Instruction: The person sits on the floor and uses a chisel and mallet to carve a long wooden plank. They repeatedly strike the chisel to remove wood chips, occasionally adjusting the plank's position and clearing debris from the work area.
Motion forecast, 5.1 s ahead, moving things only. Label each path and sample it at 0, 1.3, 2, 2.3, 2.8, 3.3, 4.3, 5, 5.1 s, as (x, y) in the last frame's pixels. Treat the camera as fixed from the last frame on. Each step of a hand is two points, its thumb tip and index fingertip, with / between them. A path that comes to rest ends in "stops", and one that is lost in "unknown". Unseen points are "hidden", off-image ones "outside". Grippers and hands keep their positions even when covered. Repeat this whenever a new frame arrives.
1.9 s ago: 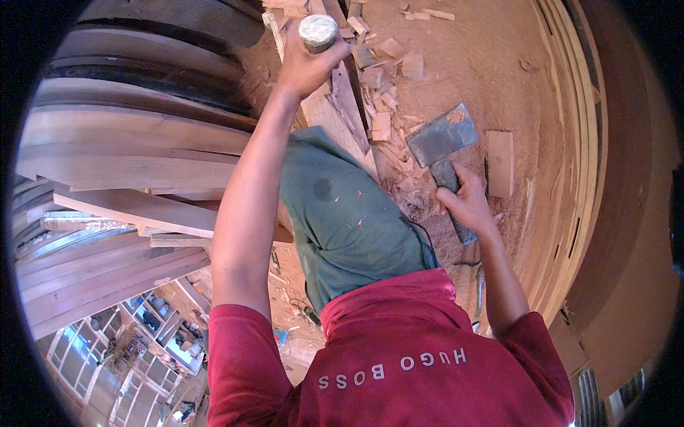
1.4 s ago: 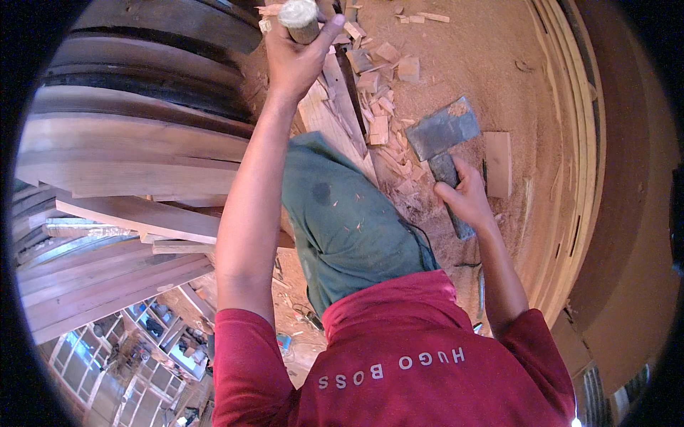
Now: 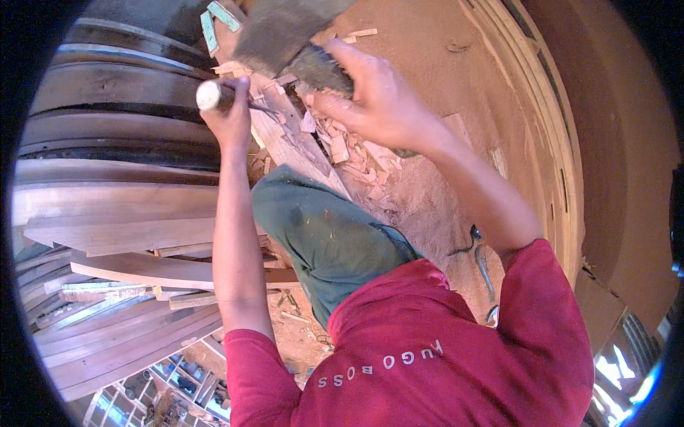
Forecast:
wooden-handled chisel: (231, 100) (257, 114) (231, 107) (232, 77) (246, 107) (249, 116) (242, 108) (241, 117) (241, 118)
steel hatchet with dark handle: (305, 56) (275, 85) (286, 93) (319, 67) (276, 62) (274, 102) (263, 69) (269, 99) (271, 100)
left hand: (250, 83)/(241, 84) (278, 109)/(270, 98) (256, 97)/(249, 87) (253, 66)/(247, 72) (269, 95)/(264, 93) (269, 103)/(262, 93) (266, 96)/(262, 94) (265, 105)/(255, 98) (266, 104)/(256, 95)
right hand: (320, 100)/(319, 60) (307, 120)/(302, 86) (313, 121)/(308, 87) (330, 102)/(330, 66) (278, 115)/(286, 82) (307, 121)/(304, 97) (283, 103)/(285, 73) (293, 117)/(285, 87) (305, 117)/(299, 90)

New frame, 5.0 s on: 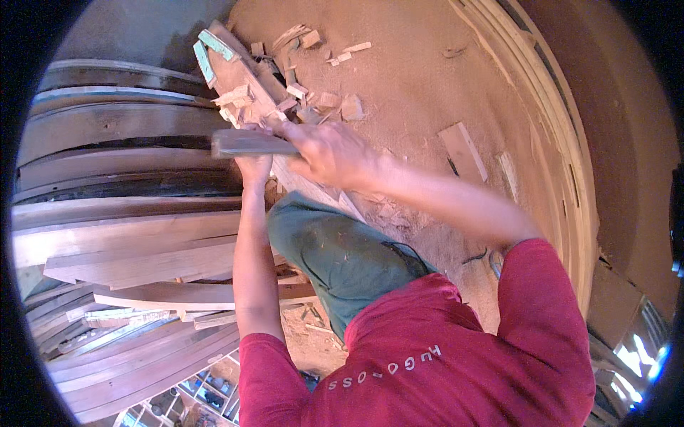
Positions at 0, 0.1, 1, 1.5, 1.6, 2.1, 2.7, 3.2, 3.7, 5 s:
wooden-handled chisel: (248, 153) (248, 154) (229, 130) (225, 127) (231, 126) (238, 128) (240, 137) (242, 144) (221, 177) (231, 148)
steel hatchet with dark handle: (269, 144) (272, 142) (326, 120) (308, 123) (307, 122) (299, 120) (191, 124) (243, 127) (344, 127) (233, 131)
left hand: (269, 139)/(259, 133) (270, 138)/(260, 130) (242, 114)/(233, 120) (237, 111)/(232, 115) (244, 111)/(239, 116) (251, 116)/(245, 114) (250, 128)/(240, 121) (262, 126)/(248, 117) (232, 146)/(220, 152) (245, 133)/(231, 119)
right hand: (295, 159)/(283, 131) (307, 155)/(298, 129) (341, 149)/(339, 122) (319, 155)/(319, 123) (317, 156)/(316, 124) (312, 156)/(308, 119) (233, 151)/(234, 122) (269, 138)/(264, 114) (349, 158)/(351, 129) (262, 136)/(253, 115)

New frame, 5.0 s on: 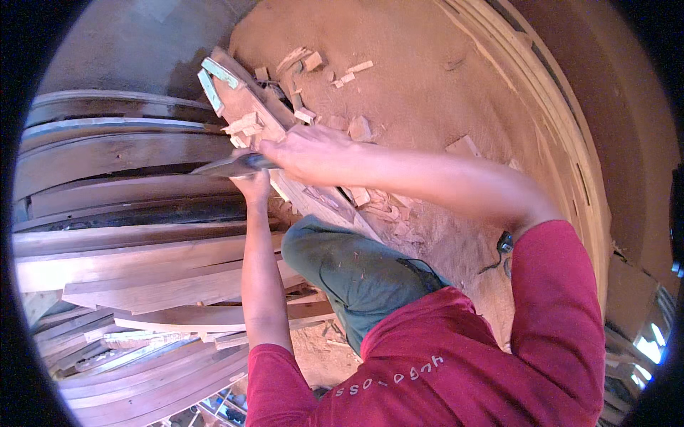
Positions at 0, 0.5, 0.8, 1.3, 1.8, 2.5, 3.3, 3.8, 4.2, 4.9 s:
wooden-handled chisel: (247, 174) (247, 177) (236, 156) (236, 148) (239, 150) (246, 166) (234, 145) (226, 132) (232, 145) (232, 148)
steel hatchet with dark handle: (250, 162) (233, 165) (265, 142) (329, 139) (293, 146) (240, 146) (231, 172) (349, 142) (316, 138) (275, 136)
left hand: (260, 159)/(245, 146) (267, 156)/(255, 153) (247, 142)/(235, 136) (244, 132)/(239, 134) (254, 135)/(247, 134) (261, 145)/(250, 138) (263, 152)/(250, 149) (232, 123)/(230, 127) (241, 130)/(237, 135) (249, 136)/(239, 131)
right hand: (278, 166)/(267, 146) (278, 171)/(267, 149) (297, 166)/(291, 141) (340, 173)/(335, 137) (309, 179)/(304, 145) (267, 164)/(271, 139) (263, 178)/(251, 154) (352, 171)/(356, 143) (329, 169)/(327, 139) (293, 168)/(286, 133)

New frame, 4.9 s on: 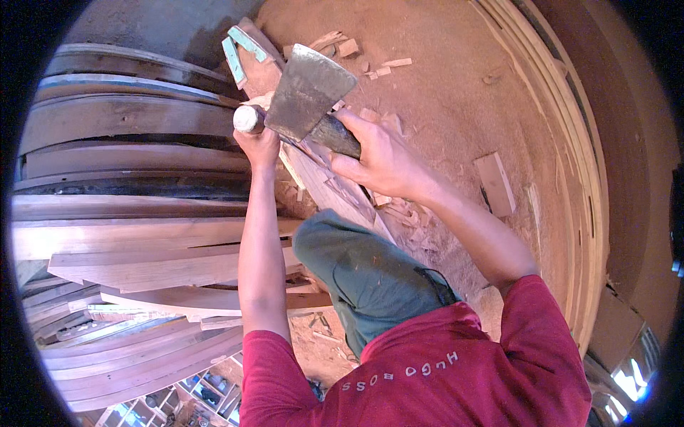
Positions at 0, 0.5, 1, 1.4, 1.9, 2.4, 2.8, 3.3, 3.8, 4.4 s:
wooden-handled chisel: (254, 124) (257, 135) (259, 145) (262, 138) (232, 134) (307, 183) (317, 174) (299, 158) (303, 160) (354, 174)
steel hatchet with dark handle: (318, 120) (268, 131) (247, 133) (311, 116) (441, 192) (440, 214) (435, 205) (438, 213) (436, 212) (431, 212)
left hand: (276, 114)/(264, 107) (283, 122)/(268, 117) (281, 128)/(266, 119) (276, 122)/(266, 116) (239, 111)/(231, 117) (326, 168)/(319, 172) (340, 164)/(334, 169) (325, 151)/(319, 156) (323, 148)/(316, 152) (365, 177)/(355, 169)
right hand: (335, 160)/(331, 119) (295, 142)/(297, 117) (295, 150)/(282, 124) (335, 147)/(333, 114) (437, 212)/(444, 191) (438, 234)/(440, 214) (434, 231)/(436, 202) (436, 238)/(437, 219) (433, 236)/(435, 223) (430, 233)/(433, 224)

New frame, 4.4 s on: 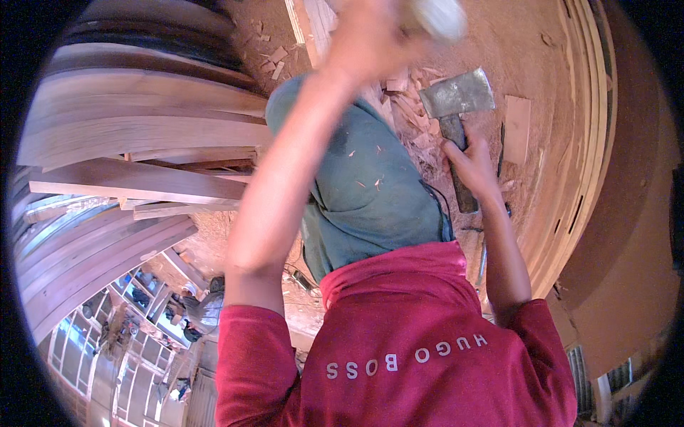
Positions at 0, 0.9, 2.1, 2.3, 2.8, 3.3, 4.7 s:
wooden-handled chisel: (417, 19) (408, 96) (395, 38) (395, 38) (388, 30) (394, 27) hidden
steel hatchet with dark handle: (453, 122) (450, 133) (462, 110) (463, 112) (462, 127) (459, 145) hidden
left hand: (430, 31)/(423, 14) (458, 125)/(461, 114) (445, 38)/(439, 17) (445, 39)/(439, 17) (433, 28)/(427, 6) (411, 30)/(396, 5) (335, 4)/outside
right hand: (446, 143)/(449, 136) (443, 158)/(456, 141) (445, 158)/(456, 141) (446, 161)/(456, 145) (449, 164)/(458, 147) (450, 147)/(458, 130) unknown

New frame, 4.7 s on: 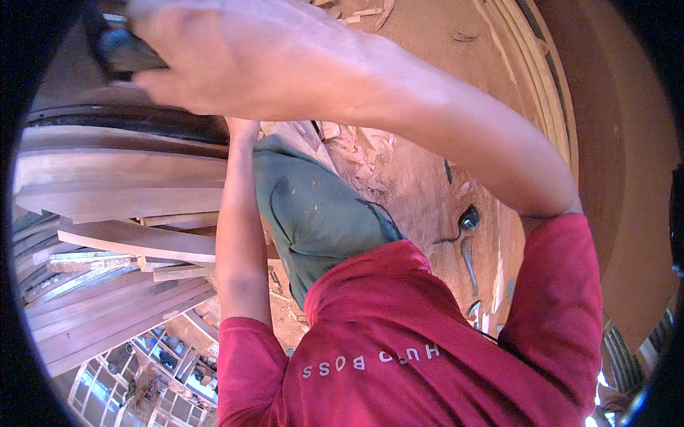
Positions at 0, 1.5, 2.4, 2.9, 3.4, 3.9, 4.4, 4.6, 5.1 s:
wooden-handled chisel: hidden (255, 74) (292, 107) (292, 106) (301, 127) (295, 133) (294, 142) (297, 145) (238, 95)
steel hatchet with dark handle: (120, 48) (378, 113) (385, 129) (388, 132) (391, 118) (356, 111) (344, 154) (349, 142) (418, 151)
left hand: (261, 84)/(243, 73) (276, 68)/(272, 71) (318, 102)/(311, 109) (319, 103)/(312, 111) (324, 120)/(318, 125) (319, 125)/(314, 121) (316, 135)/(314, 126) (317, 135)/(311, 126) (268, 78)/(261, 87)
right hand: (194, 79)/(194, 44) (370, 138)/(376, 124) (375, 152)/(380, 137) (378, 156)/(382, 143) (376, 155)/(386, 115) (346, 167)/(354, 122) (358, 171)/(361, 143) (348, 175)/(351, 141) (407, 165)/(417, 150)

